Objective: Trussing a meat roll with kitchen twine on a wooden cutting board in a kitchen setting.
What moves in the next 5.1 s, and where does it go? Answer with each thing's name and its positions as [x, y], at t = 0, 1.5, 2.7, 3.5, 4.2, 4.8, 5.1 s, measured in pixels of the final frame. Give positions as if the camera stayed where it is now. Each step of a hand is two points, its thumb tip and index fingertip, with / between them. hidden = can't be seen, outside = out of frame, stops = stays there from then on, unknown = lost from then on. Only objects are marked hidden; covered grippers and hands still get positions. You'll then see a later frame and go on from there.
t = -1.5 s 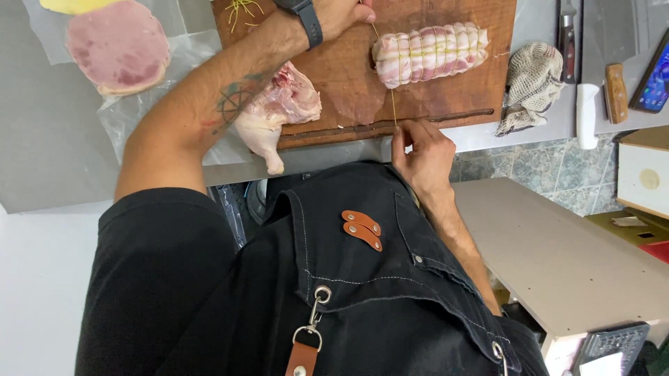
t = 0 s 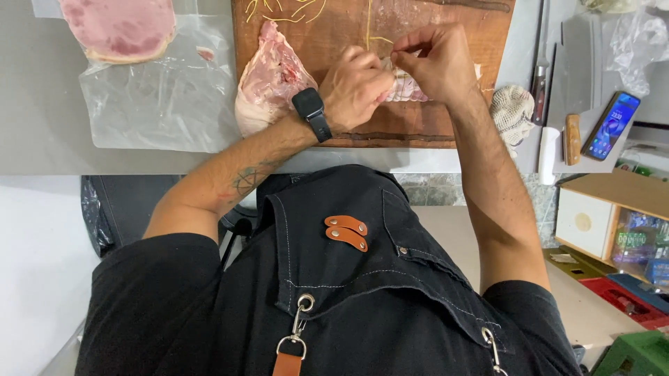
length of yellow kitchen twine: [380, 42] [387, 52] [386, 59] [381, 60] [385, 57] stops
left hand: [374, 88]/[380, 97] [396, 69]/[390, 69] [390, 70]/[387, 71] [391, 92]/[390, 93] [395, 99]/[393, 99] [396, 99]/[391, 105] [381, 98]/[371, 91]
right hand: [392, 54]/[392, 51] [391, 51]/[381, 44] [404, 57]/[395, 64] [399, 34]/[400, 43] [407, 34]/[408, 40] [410, 30]/[412, 35] [411, 47]/[407, 47]

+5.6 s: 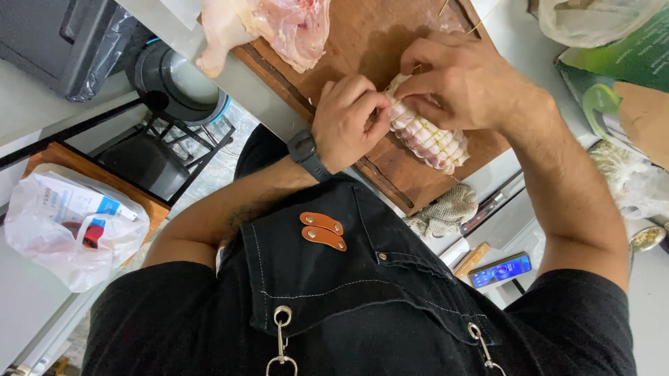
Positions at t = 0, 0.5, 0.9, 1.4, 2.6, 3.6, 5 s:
length of yellow kitchen twine: [402, 81] [404, 73] [405, 73] [405, 69] [427, 68] [412, 70] [410, 73]
left hand: [386, 108]/[382, 108] [385, 123]/[370, 122] [380, 114]/[372, 118] [380, 101]/[372, 118] [383, 134]/[376, 116] [379, 118]/[375, 116] [388, 115]/[383, 116]
right hand: [407, 98]/[402, 96] [419, 95]/[416, 86] [423, 86]/[420, 80] [428, 85]/[426, 81] [448, 76]/[437, 74] [443, 63]/[446, 67] [435, 75]/[432, 76]

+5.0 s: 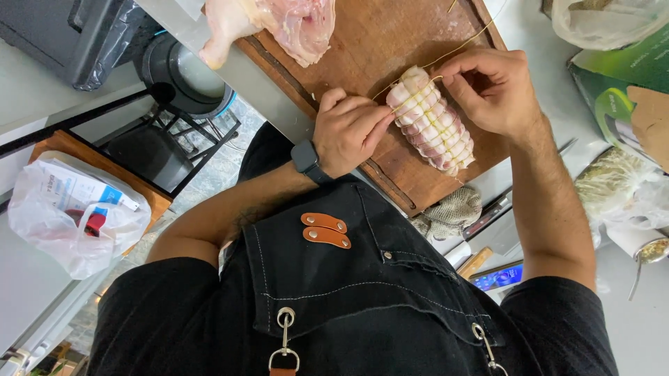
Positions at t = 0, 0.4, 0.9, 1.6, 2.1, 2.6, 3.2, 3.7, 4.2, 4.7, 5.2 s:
length of yellow kitchen twine: [416, 69] [419, 69] [415, 69] [408, 71] [408, 71] [401, 72] [401, 72] [400, 70] [408, 67] [405, 69] [399, 70]
left hand: [392, 112]/[387, 113] [385, 120]/[390, 120] [388, 120]/[389, 122] [380, 139]/[388, 138] [374, 129]/[369, 123] [387, 125]/[385, 125] [380, 127]/[370, 127] [381, 119]/[371, 129] [389, 124]/[381, 126] [379, 113]/[375, 119] [383, 112]/[372, 122]
right hand: [442, 72]/[439, 73] [450, 91]/[440, 87] [404, 137]/[402, 131] [430, 95]/[425, 89] [428, 104]/[423, 105] [431, 96]/[425, 99] [426, 95]/[420, 97] [427, 88]/[421, 82] [456, 68]/[427, 67] [461, 56]/[437, 64] [442, 46]/[424, 59]

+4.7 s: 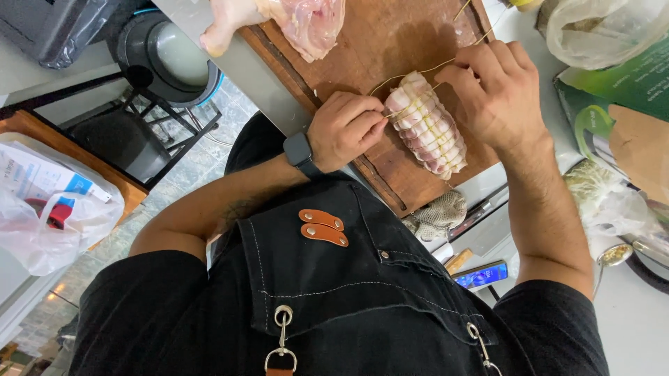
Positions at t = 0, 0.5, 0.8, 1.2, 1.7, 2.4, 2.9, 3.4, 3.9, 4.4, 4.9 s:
left hand: [383, 115]/[378, 120] [386, 114]/[374, 123] [385, 111]/[373, 123] [390, 117]/[383, 123] [383, 115]/[377, 126] [386, 121]/[380, 126] [424, 95]/[408, 103] [396, 102]/[392, 103] [415, 106]/[408, 101] [407, 103]/[401, 113] [411, 109]/[405, 108]
right hand: [468, 66]/[444, 71] [452, 54]/[434, 66] [456, 55]/[439, 62] [483, 83]/[455, 82] [495, 79]/[462, 79] [428, 98]/[422, 109] [408, 116]/[407, 104] [415, 101]/[416, 107] [413, 103]/[415, 106] [418, 98]/[417, 104] [427, 103]/[416, 102]

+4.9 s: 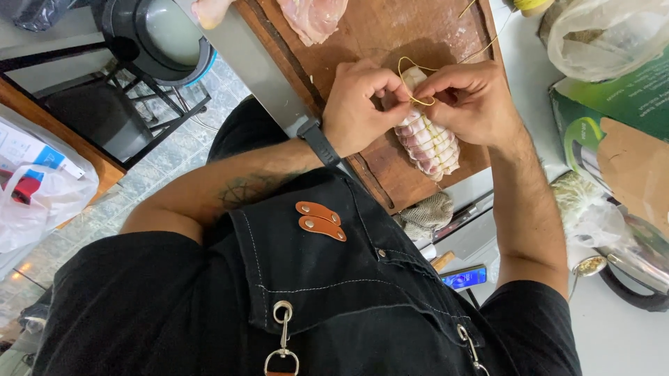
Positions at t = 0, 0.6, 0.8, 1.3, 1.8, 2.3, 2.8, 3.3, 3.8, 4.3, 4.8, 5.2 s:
length of yellow kitchen twine: [408, 63] [412, 64] [412, 63] [420, 63] [441, 46] [431, 43] [429, 36] [419, 39] [403, 46] [407, 39] outside outside
white-handled chef's knife: [454, 234] [454, 234] [454, 234] [454, 234] [484, 232] [455, 241] [421, 208] [395, 155] [388, 124] [383, 123] [463, 253] [460, 229]
left hand: [410, 106]/[404, 104] [377, 110]/[396, 100] [389, 110]/[382, 112] [380, 100]/[388, 83] [385, 111]/[441, 82] [391, 90]/[416, 72] [394, 85]/[388, 79] [404, 55]/[400, 58] [408, 74]/[404, 73] [408, 66]/[402, 67] outside [396, 53]/[398, 45]
right hand: [427, 100]/[415, 99] [430, 89]/[435, 83] [427, 82]/[434, 85] [450, 89]/[460, 64] [456, 237]/[470, 233] [417, 250]/[441, 254] [384, 219]/[381, 213] [365, 179]/[402, 163] [370, 133]/[409, 126] [362, 137]/[400, 126] [430, 257]/[442, 256] [438, 238]/[454, 237]

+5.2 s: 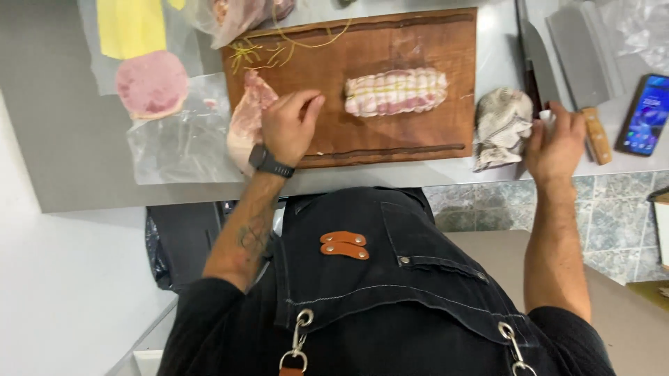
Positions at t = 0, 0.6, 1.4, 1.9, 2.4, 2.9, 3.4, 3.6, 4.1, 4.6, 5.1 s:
trussed meat roll: [395, 92] [395, 92] [395, 92] [395, 92] [384, 112] [387, 110] [388, 111] [390, 110] [395, 89] [394, 67] [388, 67]
left hand: [320, 98]/[319, 95] [383, 120]/[381, 94] [373, 203]/[366, 192] [363, 253]/[340, 249] [368, 139]/[363, 98] [362, 131]/[362, 98] [372, 136]/[366, 98] [371, 126]/[364, 99] [376, 109]/[375, 63] [392, 69]/[389, 60] [425, 73]/[415, 56]
right hand: [538, 120]/[551, 102] [519, 100]/[524, 75] [438, 219]/[426, 201] [390, 258]/[380, 253] [411, 133]/[413, 93] [410, 126]/[414, 92] [412, 131]/[415, 95] [412, 132]/[414, 93] [422, 104]/[410, 69] [424, 81]/[417, 51] [422, 77]/[418, 48]

